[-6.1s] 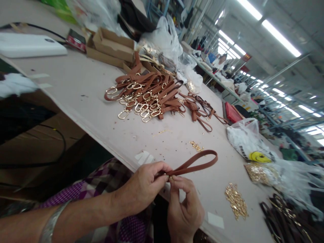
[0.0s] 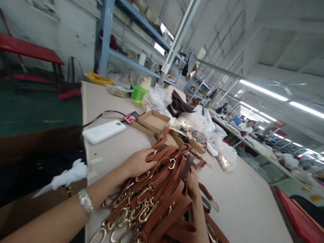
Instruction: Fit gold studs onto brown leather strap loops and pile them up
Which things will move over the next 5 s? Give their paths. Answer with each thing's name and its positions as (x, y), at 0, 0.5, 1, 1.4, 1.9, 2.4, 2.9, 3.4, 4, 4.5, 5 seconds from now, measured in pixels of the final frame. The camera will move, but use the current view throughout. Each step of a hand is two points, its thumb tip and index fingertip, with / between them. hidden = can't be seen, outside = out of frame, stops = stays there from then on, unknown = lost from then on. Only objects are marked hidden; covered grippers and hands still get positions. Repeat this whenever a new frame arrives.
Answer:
large pile of brown leather straps: (154, 192) (150, 190) (159, 181) (160, 179) (152, 187) stops
small bunch of brown and dark straps: (204, 202) (200, 199) (197, 194) stops
left hand: (157, 161)/(157, 152) (154, 149)/(151, 146) (151, 150)/(152, 148) (142, 142)/(144, 141) unknown
right hand: (184, 167)/(180, 165) (177, 155)/(176, 157) outside/(146, 233) outside outside outside outside outside unknown

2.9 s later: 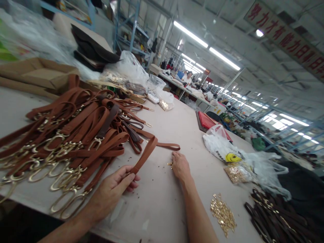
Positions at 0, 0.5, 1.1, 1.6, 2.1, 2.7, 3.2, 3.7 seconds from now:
brown leather strap loop with gold clasp: (139, 164) (140, 171) (153, 187) (168, 207) (165, 196) (169, 202) (172, 201) (170, 203)
small gold stud: hidden hidden hidden hidden hidden hidden (164, 213) (156, 215)
left hand: (136, 172)/(137, 173) (137, 184)/(142, 180) (142, 207)/(153, 197) (147, 230)/(157, 212) (159, 205)/(160, 208) (163, 215)/(162, 214) (157, 211)/(160, 214) (152, 217)/(159, 218)
right hand: (173, 157)/(169, 154) (159, 178)/(158, 176) (145, 206)/(142, 205) (157, 224)/(163, 219) (211, 215)/(208, 206) (216, 209)/(208, 203) (166, 220)/(168, 213) (163, 220)/(160, 220)

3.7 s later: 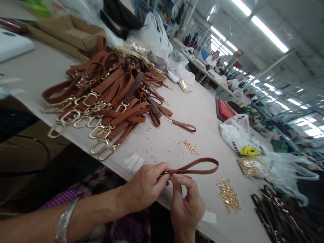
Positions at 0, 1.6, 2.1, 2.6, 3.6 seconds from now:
brown leather strap loop with gold clasp: (186, 169) outside hidden hidden hidden
brown leather strap loop with gold clasp: hidden hidden (120, 114) (142, 132) (166, 147)
right hand: (177, 181)/(175, 180) outside unknown

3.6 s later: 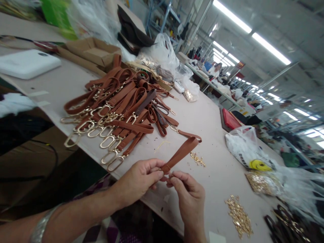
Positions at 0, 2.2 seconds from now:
brown leather strap loop with gold clasp: (175, 159) (185, 180)
left hand: (167, 173)/(171, 168) (175, 192)/(173, 189)
right hand: (172, 178)/(170, 177) (225, 196)/(220, 192)

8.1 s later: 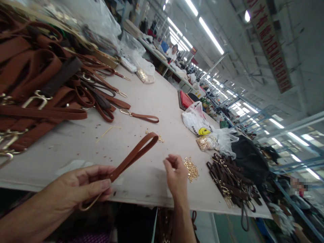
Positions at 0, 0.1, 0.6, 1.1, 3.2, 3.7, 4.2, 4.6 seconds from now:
brown leather strap loop with gold clasp: (124, 165) (121, 164) (118, 164) (122, 159) (126, 188) hidden hidden hidden
brown leather strap loop with gold clasp: (40, 113) (40, 113) (40, 113) (40, 113) (40, 113) (40, 113) (40, 112) (55, 93)
left hand: (111, 181)/(115, 174) (110, 180)/(111, 175) (107, 177)/(106, 177) (107, 174)/(111, 175) (114, 198)/(113, 194) unknown
right hand: (165, 161)/(167, 158) (178, 158)/(179, 155) (183, 161)/(181, 157) (167, 160)/(169, 157) unknown

